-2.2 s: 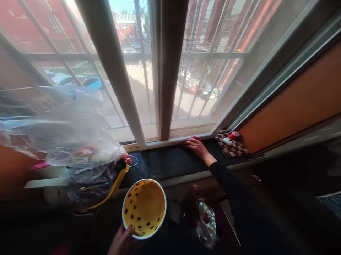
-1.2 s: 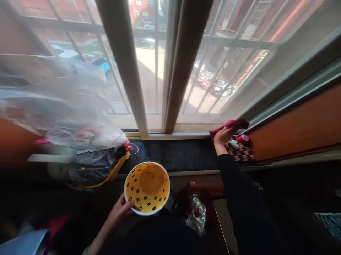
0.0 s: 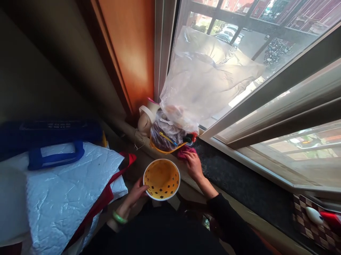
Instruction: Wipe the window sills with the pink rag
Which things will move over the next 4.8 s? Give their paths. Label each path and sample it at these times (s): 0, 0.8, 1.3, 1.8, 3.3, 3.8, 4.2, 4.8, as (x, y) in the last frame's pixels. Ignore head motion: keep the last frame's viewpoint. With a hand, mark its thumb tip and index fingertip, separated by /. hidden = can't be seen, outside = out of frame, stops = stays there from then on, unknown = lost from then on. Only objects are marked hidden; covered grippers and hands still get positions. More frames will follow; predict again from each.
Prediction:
pink rag: (186, 152) (180, 161) (199, 141) (195, 139) (201, 151) (197, 156) stops
yellow perforated basket with white rim: (161, 179) (165, 174) (165, 174) (165, 174) (165, 175) (162, 173) (156, 172) (155, 172)
left hand: (151, 185)/(148, 175) (158, 181)/(157, 176) (156, 182)/(156, 177) (158, 182)/(157, 176) (158, 182)/(156, 177) (154, 180)/(153, 175) (149, 179)/(148, 174) (149, 179)/(147, 173)
right hand: (187, 157)/(182, 153) (188, 160)/(182, 155) (196, 146)/(197, 144) (196, 145)/(196, 142) (198, 152)/(198, 149) (176, 152)/(172, 157) (171, 146)/(166, 147) (172, 145)/(169, 145)

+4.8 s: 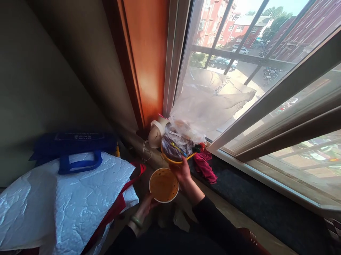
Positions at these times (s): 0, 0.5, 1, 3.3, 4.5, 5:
yellow perforated basket with white rim: (164, 185) (162, 179) (163, 174) (164, 173) (167, 173) (172, 179)
yellow container stuffed with crumpled plastic bags: (177, 146) (182, 151) (194, 150) (276, 193) stops
large clear plastic bag with food: (210, 103) (210, 103) (210, 103) (210, 103) outside (325, 171)
left hand: (157, 192)/(155, 185) (155, 187)/(154, 182) (155, 182)/(154, 178) (157, 185)/(156, 176) (159, 184)/(159, 180) (163, 189)/(162, 182)
right hand: (180, 156)/(177, 156) (186, 160)/(183, 159) (203, 159)/(196, 157) (293, 176)/(295, 177) outside unknown

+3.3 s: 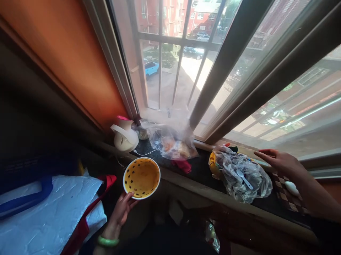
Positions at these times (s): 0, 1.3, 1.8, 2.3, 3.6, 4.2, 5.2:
yellow perforated basket with white rim: (141, 178) (144, 177) (150, 180) (148, 182) (140, 186) (142, 182) (142, 181)
large clear plastic bag with food: (170, 136) (268, 146) (265, 143) (261, 139) stops
small knotted plastic bag with white contents: (142, 132) (142, 132) (142, 132) (142, 132) (141, 132) (148, 136) (173, 145)
left hand: (134, 193)/(132, 184) (137, 191)/(137, 186) (141, 194)/(141, 187) (139, 195)/(139, 189) (134, 200)/(131, 197) (135, 196)/(133, 194) (135, 195)/(134, 189)
right hand: (245, 150)/(247, 150) (283, 141)/(285, 141) unknown

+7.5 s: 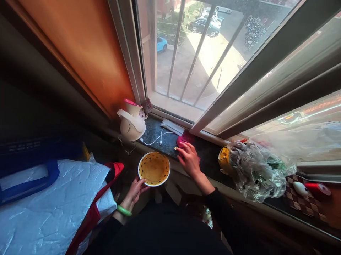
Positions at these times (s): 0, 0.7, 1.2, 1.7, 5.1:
small yellowish clip: (176, 149) (296, 184) hidden hidden hidden
right hand: (179, 155)/(176, 150) (295, 187)/(300, 189) (283, 181)/(283, 174) (180, 142)/(179, 132) unknown

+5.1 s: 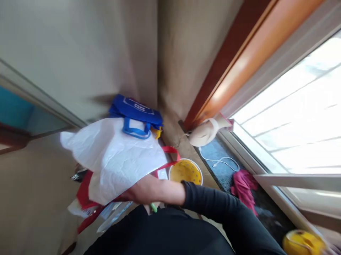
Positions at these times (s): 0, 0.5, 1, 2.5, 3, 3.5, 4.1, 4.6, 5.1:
pink rag: (244, 187) (244, 187) (244, 187) (265, 194) (249, 176) (235, 161) (230, 156) (232, 156) (222, 145)
yellow perforated basket with white rim: hidden (183, 170) hidden (231, 172) (280, 203) (289, 212) stops
cream facial steamer with pink nozzle: (207, 131) (207, 131) (207, 131) (207, 131) (207, 131) (207, 131) (206, 129) (210, 129) (209, 122)

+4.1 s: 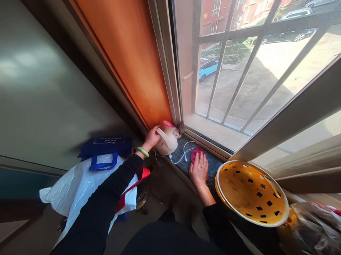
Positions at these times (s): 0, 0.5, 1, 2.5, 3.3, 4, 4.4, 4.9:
pink rag: (197, 154) (195, 153) (188, 145) (181, 146) stops
cream facial steamer with pink nozzle: (166, 139) (165, 138) (149, 136) (154, 154) (154, 149) (161, 159) (153, 164) (145, 145)
white cable: (183, 152) (183, 152) (183, 152) (195, 142) hidden (203, 141) (148, 143) (133, 134)
left hand: (161, 134)/(162, 127) (160, 128)/(162, 131) (141, 124)/(145, 126) (152, 146)/(154, 150) (154, 141)/(157, 141) (161, 150)/(163, 148) (153, 151)/(154, 138) (138, 136)/(139, 137)
right hand: (192, 162)/(197, 153) (200, 161)/(198, 156) (189, 152)/(191, 145) (197, 140)/(192, 139) unknown

